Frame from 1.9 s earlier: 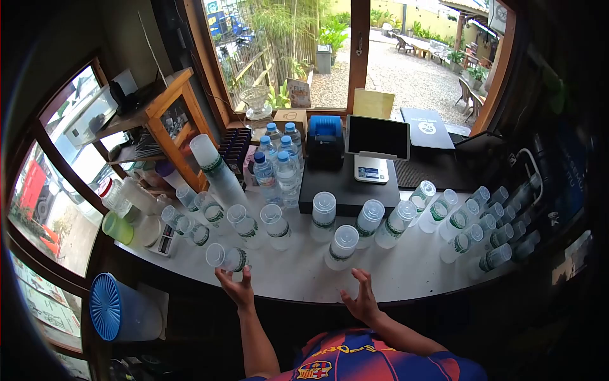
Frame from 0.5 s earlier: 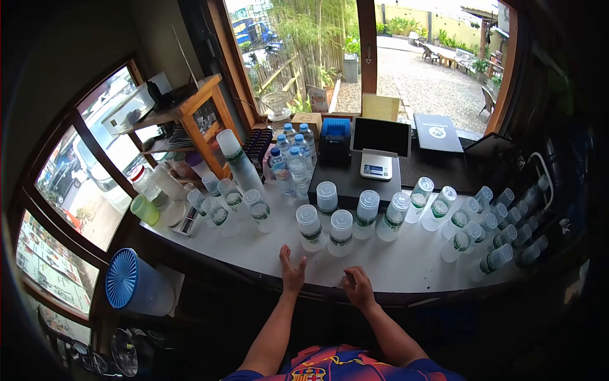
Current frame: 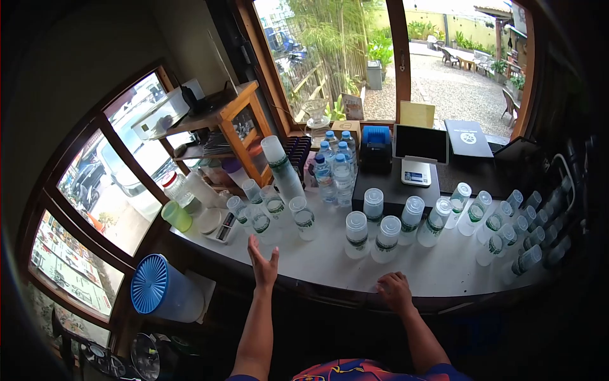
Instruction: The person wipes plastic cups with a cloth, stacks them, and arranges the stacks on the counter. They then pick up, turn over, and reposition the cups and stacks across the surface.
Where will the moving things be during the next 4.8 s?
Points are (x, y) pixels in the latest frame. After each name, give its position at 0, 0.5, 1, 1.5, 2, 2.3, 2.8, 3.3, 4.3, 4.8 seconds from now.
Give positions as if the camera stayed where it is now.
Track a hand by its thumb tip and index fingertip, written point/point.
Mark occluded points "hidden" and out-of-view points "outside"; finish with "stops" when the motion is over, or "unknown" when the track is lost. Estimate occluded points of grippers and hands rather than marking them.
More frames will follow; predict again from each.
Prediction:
stack of clear plastic cups: (303, 217) (303, 217) (303, 218) (311, 216) (313, 205) (330, 203) stops
clear plastic cup with green logo: (240, 211) (240, 211) (240, 211) (240, 211) (240, 211) (240, 211) (239, 214) (231, 171) hidden hidden
clear plastic cup with green logo: (274, 203) (274, 203) (274, 203) (274, 203) (274, 203) (274, 203) (271, 203) (269, 206) (410, 307) (517, 227)
stack of clear plastic cups: (254, 194) (254, 194) (254, 194) (254, 194) (254, 194) (254, 194) (254, 194) (254, 194) (313, 221) (311, 220)
clear plastic cup with green logo: (261, 223) (247, 221) hidden hidden hidden hidden hidden hidden hidden hidden
left hand: (278, 247)/(250, 234) (246, 226)/(224, 213) (303, 226)/(293, 204) (298, 223)/(292, 195) (275, 209)/(268, 197) (239, 211)/(224, 203) (244, 221)/(236, 207) (236, 176)/(231, 161) (323, 240)/(305, 218) (322, 251)/(304, 236)
right hand: (380, 288)/(381, 282) (289, 262)/(294, 255) (307, 252)/(318, 244) (310, 235)/(325, 218) (304, 219)/(324, 202) (316, 216)/(338, 207) (261, 210)/(278, 198) (257, 226)/(279, 215) (389, 302)/(421, 308) (503, 230)/(527, 231)

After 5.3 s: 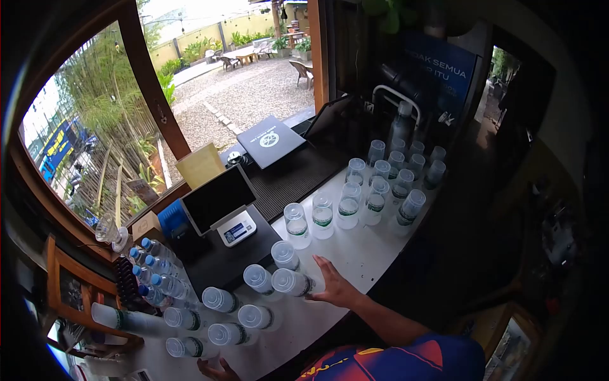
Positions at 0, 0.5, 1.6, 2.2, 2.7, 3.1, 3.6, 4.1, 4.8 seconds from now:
stack of clear plastic cups: (287, 258) (287, 258) (360, 159) (363, 158) (402, 191) (383, 203) (370, 226) (351, 222) (351, 222)
stack of clear plastic cups: (297, 225) (297, 225) (297, 225) (297, 225) (344, 212) (307, 217) (303, 208) stops
left hand: (226, 358)/(201, 359) (209, 372)/(199, 377) (368, 161)/(364, 142) (371, 155)/(367, 137) (356, 208)/(351, 192) (314, 215)/(306, 192) (376, 229)/(370, 206) (404, 205)/(394, 184) (394, 216)/(376, 206)
right hand: (307, 297)/(316, 255) (315, 310)/(307, 279) (396, 184)/(390, 161) (388, 205)/(382, 184) (402, 187)/(402, 169) (406, 217)/(413, 195) (429, 193)/(432, 176) (407, 195)/(414, 180) (433, 161)/(424, 151)

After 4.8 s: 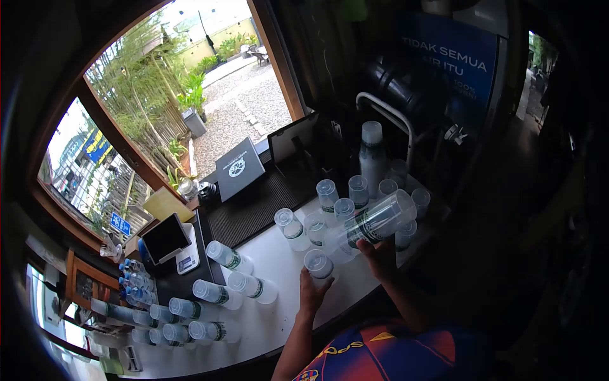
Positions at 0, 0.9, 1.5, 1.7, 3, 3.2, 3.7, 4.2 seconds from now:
stack of clear plastic cups: (292, 230) (292, 230) (292, 230) (294, 228) (269, 242) stops
stack of clear plastic cups: (319, 267) (251, 309) stops
stack of clear plastic cups: hidden hidden (419, 239) (419, 239) (419, 239) (419, 239) (392, 248) (295, 264)
left hand: (332, 279)/(312, 264) (260, 288)/(232, 282) (251, 213)/(223, 187) (294, 222)/(290, 198) (266, 237)/(255, 215) (268, 234)/(251, 206) (368, 252)/(361, 219) (309, 302)/(277, 296)
right hand: (355, 244)/(364, 215) (316, 254)/(318, 225) (331, 257)/(335, 240) (385, 258)/(404, 236) (365, 229)/(371, 196) (368, 232)/(378, 194) (374, 266)/(397, 237) (295, 284)/(302, 254)

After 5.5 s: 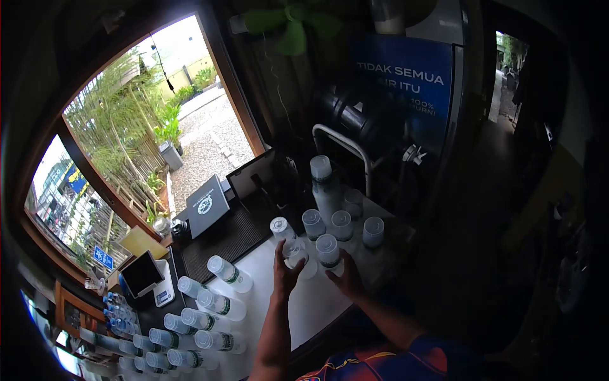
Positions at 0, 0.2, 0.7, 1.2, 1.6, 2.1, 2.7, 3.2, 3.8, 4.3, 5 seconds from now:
stack of clear plastic cups: (329, 253) (308, 276) (253, 292) stops
clear plastic cup with green logo: (373, 233) (373, 233) (373, 233) (383, 236) (385, 184) (294, 273) hidden hidden hidden hidden hidden
clear plastic cup with green logo: (353, 204) (353, 204) (353, 204) (353, 204) (353, 204) (353, 204) (349, 203) (358, 196) (287, 232) (287, 232) (291, 240)
stack of clear plastic cups: (283, 231) (283, 231) (283, 231) (283, 231) (283, 231) (283, 231) (283, 231) (297, 239) (306, 292) (302, 295) (297, 300)
clear plastic cup with green logo: (314, 225) (314, 225) (314, 225) (314, 225) (314, 225) (314, 225) (314, 225) (314, 225) (310, 229) (292, 305) hidden
left hand: (304, 261)/(283, 240) (283, 298)/(253, 284) (293, 319)/(242, 315) (352, 215)/(327, 190) (334, 280)/(307, 262) (261, 322)/(227, 326) (297, 304)/(282, 298) (304, 238)/(292, 218) (317, 298)/(303, 278) (300, 305)/(252, 302) (307, 305)/(292, 289)
right hand: (325, 275)/(339, 250) (312, 294)/(318, 267) (335, 271)/(349, 250) (383, 243)/(400, 218) (387, 191)/(410, 161) (296, 287)/(295, 257) (343, 210)/(355, 188) (356, 207)/(369, 180) (305, 235)/(304, 210) (318, 288)/(316, 257) (305, 247)/(291, 231)

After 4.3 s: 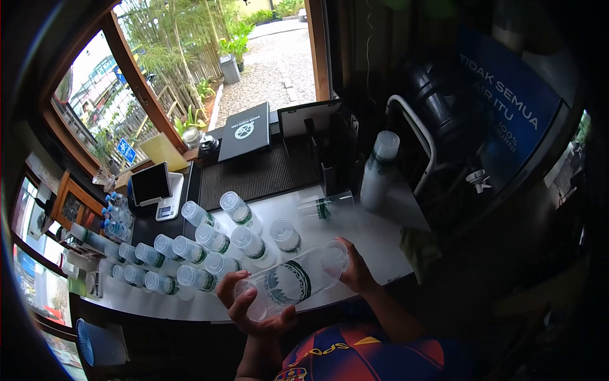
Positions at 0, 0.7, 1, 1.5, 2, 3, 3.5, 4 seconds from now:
clear plastic cup with green logo: (325, 207) (320, 208) (333, 206) (319, 281) (305, 302) (296, 263) stops
stack of clear plastic cups: (305, 276) (297, 278) (278, 280) (266, 270) (266, 270) hidden hidden hidden
left hand: (300, 310)/(248, 287) (305, 285)/(298, 266) (286, 286)/(274, 269) (308, 285)/(280, 255) (297, 286)/(291, 273) (257, 306)/(221, 301) (258, 344)/(236, 335) (164, 322)/(151, 321)
right hand: (324, 273)/(338, 240) (331, 218)/(323, 197) (332, 226)/(335, 207) (324, 297)/(312, 268) (314, 316)/(295, 289) (292, 286)/(315, 257) (300, 314)/(310, 296) (257, 330)/(257, 325)

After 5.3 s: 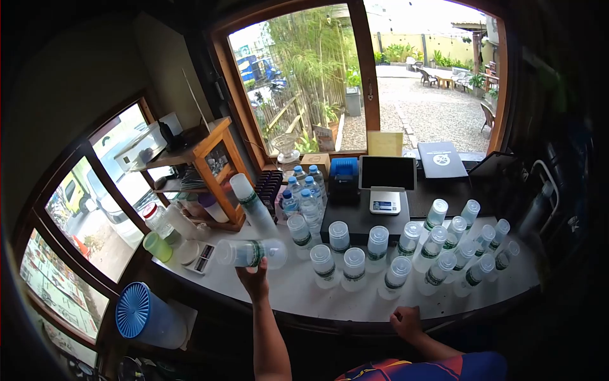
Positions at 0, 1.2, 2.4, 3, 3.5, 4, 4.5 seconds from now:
stack of clear plastic cups: (249, 253) (256, 261) (256, 257) (312, 273) (345, 299) (396, 272) (320, 282)
left hand: (265, 258)/(246, 246) (266, 276)/(254, 256) (253, 289)/(234, 263) (307, 305)/(295, 277) (350, 307)/(345, 276) (395, 305)/(390, 276) (312, 277)/(326, 269)
right hand: (391, 317)/(396, 318) (347, 278)/(376, 267) (272, 252)/(292, 235) (273, 281)/(308, 264) (322, 312)/(359, 288) (389, 287)/(418, 268) (327, 300)/(352, 269)

